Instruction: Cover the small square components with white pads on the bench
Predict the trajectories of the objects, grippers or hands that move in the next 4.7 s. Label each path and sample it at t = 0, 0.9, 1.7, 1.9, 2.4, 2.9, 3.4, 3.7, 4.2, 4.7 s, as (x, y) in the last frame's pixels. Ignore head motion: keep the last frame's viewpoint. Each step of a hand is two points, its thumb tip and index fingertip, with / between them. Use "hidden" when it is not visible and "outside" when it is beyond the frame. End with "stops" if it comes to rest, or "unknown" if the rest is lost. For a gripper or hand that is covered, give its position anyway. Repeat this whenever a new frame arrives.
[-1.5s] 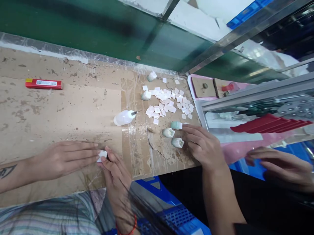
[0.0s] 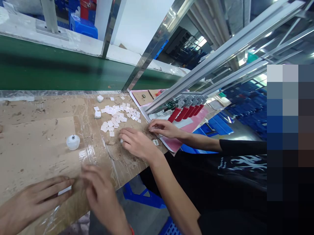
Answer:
small square white component: (65, 190) (116, 152) (120, 153) stops
left hand: (52, 198)/(73, 193) (117, 158)/(116, 155) (134, 126)/(128, 126) (135, 129)/(133, 129) (129, 133)/(129, 132) (126, 133)/(127, 129) (126, 133)/(129, 127) stops
right hand: (90, 180)/(77, 174) (123, 154)/(118, 149) (145, 141)/(142, 134) (134, 132)/(130, 125) (137, 138)/(130, 137) (136, 137)/(132, 137) (131, 129)/(127, 130) (139, 131)/(131, 128) (139, 132)/(130, 129) (133, 134)/(128, 127)

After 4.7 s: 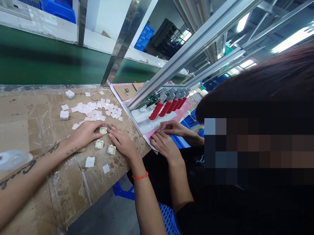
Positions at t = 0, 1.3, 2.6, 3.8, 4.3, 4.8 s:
small square component with yellow center: (103, 131) (104, 129) (99, 178) (82, 180) stops
left hand: (102, 134)/(106, 125) (102, 133)/(106, 124) (94, 181)/(105, 163) (77, 185)/(86, 167) stops
right hand: (110, 135)/(105, 128) (106, 130)/(101, 131) (117, 145)/(112, 145) (81, 195)/(73, 191) (117, 141)/(108, 134) (120, 148)/(113, 145)

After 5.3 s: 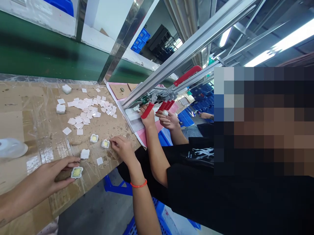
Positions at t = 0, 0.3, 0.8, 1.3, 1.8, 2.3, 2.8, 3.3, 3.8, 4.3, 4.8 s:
right hand: (113, 141)/(108, 141) (111, 151)/(105, 151) (93, 167)/(81, 166) (81, 175)/(79, 176) (74, 174)/(74, 181) (81, 170)/(78, 170) (87, 169)/(83, 174) (98, 211)/(88, 213) (116, 140)/(112, 129) (113, 147)/(108, 141) (113, 141)/(109, 141)

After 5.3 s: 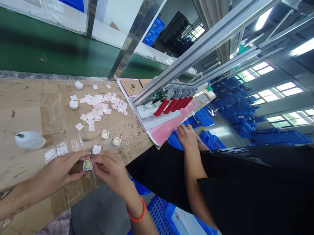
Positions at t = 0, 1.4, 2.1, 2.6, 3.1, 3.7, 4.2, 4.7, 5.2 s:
right hand: (96, 161)/(89, 163) (107, 152)/(104, 152) (121, 136)/(122, 135) (126, 136)/(123, 138) (95, 162)/(90, 162) (121, 133)/(122, 135) (125, 137)/(122, 139) (99, 160)/(99, 160) (118, 134)/(121, 130)

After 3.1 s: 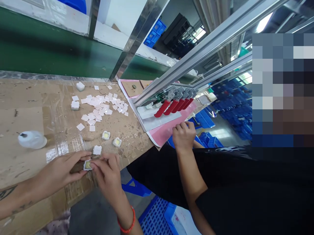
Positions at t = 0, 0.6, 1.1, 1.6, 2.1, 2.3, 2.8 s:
right hand: (96, 162)/(91, 162) (122, 134)/(122, 136) (126, 138)/(123, 140) (100, 160)/(100, 160) (119, 134)/(121, 131) (120, 133)/(120, 133) (128, 134)/(126, 136)

